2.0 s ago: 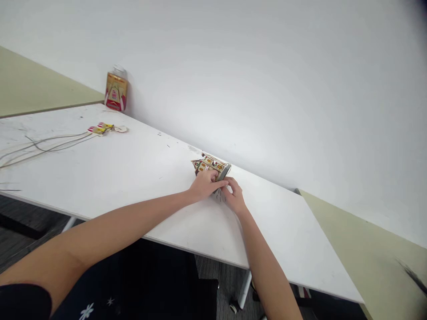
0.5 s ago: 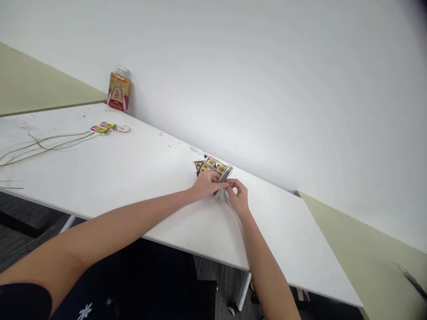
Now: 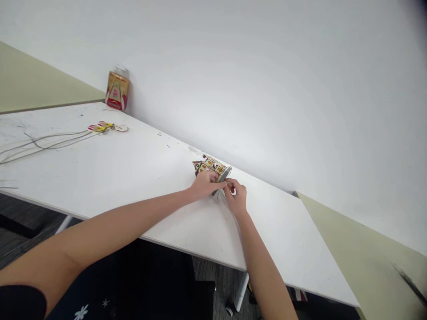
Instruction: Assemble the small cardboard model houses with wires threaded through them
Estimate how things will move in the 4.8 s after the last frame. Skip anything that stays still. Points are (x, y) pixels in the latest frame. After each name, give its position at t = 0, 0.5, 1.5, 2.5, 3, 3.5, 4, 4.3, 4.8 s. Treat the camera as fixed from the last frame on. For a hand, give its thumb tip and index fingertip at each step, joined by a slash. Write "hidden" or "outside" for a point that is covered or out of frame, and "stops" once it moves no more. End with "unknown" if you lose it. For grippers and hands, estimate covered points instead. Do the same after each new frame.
striped cardboard ornament with wire: hidden hidden hidden hidden hidden (227, 184) (226, 186) (227, 185) (246, 176)
left hand: (229, 184)/(217, 187) (228, 185)/(219, 187) (228, 186)/(218, 188) (228, 185)/(219, 189) (227, 183)/(216, 187) (223, 176)/(215, 182) stops
right hand: (225, 185)/(224, 182) (226, 184)/(224, 180) (225, 187)/(224, 187) (223, 189)/(222, 188) (227, 186)/(226, 186) (234, 181)/(234, 185) (228, 185)/(230, 186) (227, 187)/(228, 190) (244, 179)/(243, 182)

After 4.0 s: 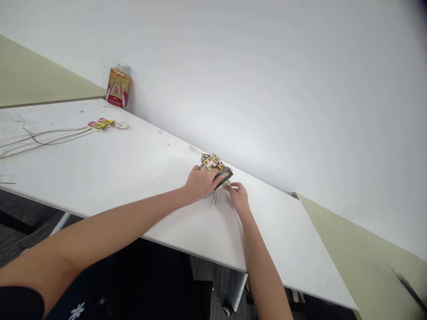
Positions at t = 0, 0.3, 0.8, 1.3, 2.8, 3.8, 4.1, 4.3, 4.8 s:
cardboard model house: (216, 168) (216, 168) (216, 168) (217, 169) (221, 178) stops
striped cardboard ornament with wire: (227, 186) (227, 185) (247, 177) (246, 177) (240, 182) (229, 180) (227, 180) stops
left hand: (223, 175)/(215, 178) (223, 178)/(216, 180) (224, 178)/(215, 182) (223, 177)/(217, 180) (228, 193)/(224, 182) (227, 185)/(226, 178) (226, 183)/(225, 176) (224, 180)/(224, 176) (227, 186)/(224, 184)
right hand: (229, 185)/(230, 186) (228, 187)/(228, 190) (245, 179)/(244, 182) (242, 181)/(241, 182) (240, 186)/(239, 188) (232, 184)/(232, 177) (231, 183)/(230, 180) (231, 183)/(227, 181) (229, 186)/(226, 184)

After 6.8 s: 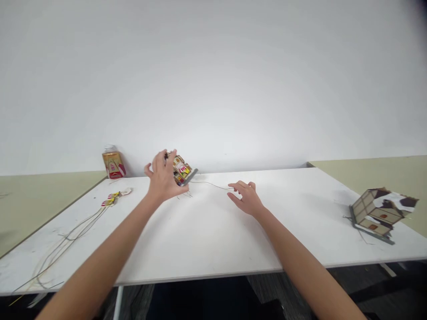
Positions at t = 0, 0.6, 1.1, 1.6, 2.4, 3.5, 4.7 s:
cardboard model house: (179, 169) (21, 181) outside outside outside hidden hidden
striped cardboard ornament with wire: (183, 171) (100, 197) (9, 225) hidden hidden hidden hidden
striped cardboard ornament with wire: (126, 191) (126, 191) (126, 191) (126, 191) (126, 191) (228, 221) (236, 240)
left hand: (187, 185)/(175, 151) (48, 201)/(53, 170) (27, 225)/(16, 206) (58, 206)/(52, 199) (113, 210)/(106, 212) (208, 189)/(214, 187) (219, 207)/(223, 209)
right hand: (230, 193)/(229, 189) (232, 197)/(228, 193) (232, 196)/(229, 193) (232, 197)/(230, 193) (235, 195)/(232, 193) (228, 194)/(225, 192) (220, 198)/(219, 196)

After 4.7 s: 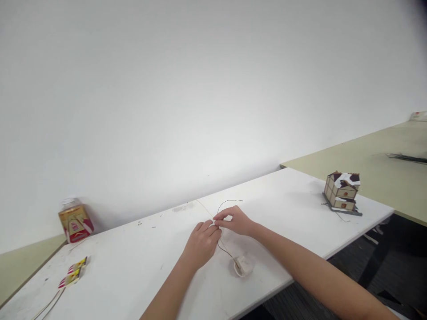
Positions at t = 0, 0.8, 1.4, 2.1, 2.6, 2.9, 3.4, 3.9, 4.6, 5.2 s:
cardboard model house: (342, 192) (342, 192) (342, 192) (342, 192) (342, 192) (341, 189) (266, 192) (203, 212) (197, 212) (200, 216)
striped cardboard ornament with wire: (243, 266) (242, 263) (242, 263) (238, 248) (238, 246) (238, 245) (240, 246) (236, 243) stops
left hand: (217, 234)/(221, 235) (211, 222)/(211, 213) (219, 228)/(218, 227) (214, 225)/(216, 222) (202, 218)/(202, 211) (206, 221)/(207, 216) (204, 220)/(205, 217) (220, 235)/(219, 235) (196, 218)/(194, 221) (205, 220)/(183, 207)
right hand: (216, 223)/(214, 221) (216, 222)/(217, 224) (218, 222)/(218, 225) (227, 201)/(227, 203) (278, 177)/(288, 168) (325, 189)/(370, 179) (262, 194)/(276, 177) (202, 221)/(208, 192) (201, 223)/(200, 229) (218, 197)/(220, 202)

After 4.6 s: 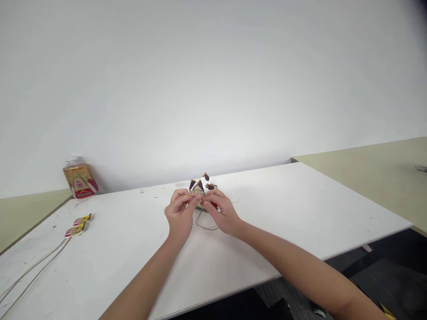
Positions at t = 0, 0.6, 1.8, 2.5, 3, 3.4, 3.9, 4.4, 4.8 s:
left hand: (201, 197)/(198, 199) (208, 200)/(187, 183) (182, 187)/(192, 184) (182, 192)/(198, 185) (185, 191)/(199, 186) (187, 190)/(201, 187) (191, 191)/(201, 188) (187, 190)/(197, 187) (184, 189)/(192, 188)
right hand: (205, 202)/(203, 208) (226, 180)/(227, 185) (226, 180)/(228, 184) (217, 193)/(214, 195) (217, 202)/(211, 203) (210, 210)/(212, 204) (208, 205)/(212, 202) (215, 196)/(216, 192) (217, 193)/(221, 196)

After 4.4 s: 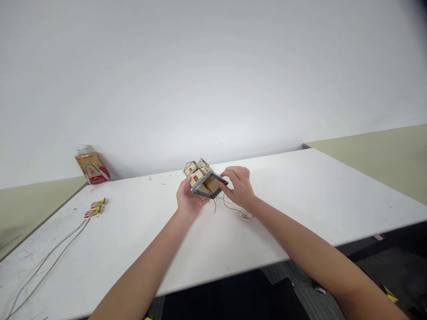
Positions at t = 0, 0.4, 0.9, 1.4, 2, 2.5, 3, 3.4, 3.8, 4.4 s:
cardboard model house: (203, 178) (199, 176) (193, 175) (188, 173) (194, 174) (196, 175) stops
striped cardboard ornament with wire: (246, 214) (246, 214) (221, 185) (211, 173) (211, 176) (217, 179) stops
left hand: (192, 176)/(202, 173) (189, 176)/(197, 174) (182, 174)/(190, 172) (170, 174)/(187, 164) (175, 173)/(196, 169) (180, 175)/(197, 168) (188, 176)/(201, 169) stops
right hand: (220, 182)/(221, 178) (222, 179)/(226, 182) (229, 169)/(240, 176) (219, 198)/(231, 194) (218, 187)/(216, 172) (224, 182)/(219, 176) (221, 182)/(221, 180) (219, 183)/(221, 184) stops

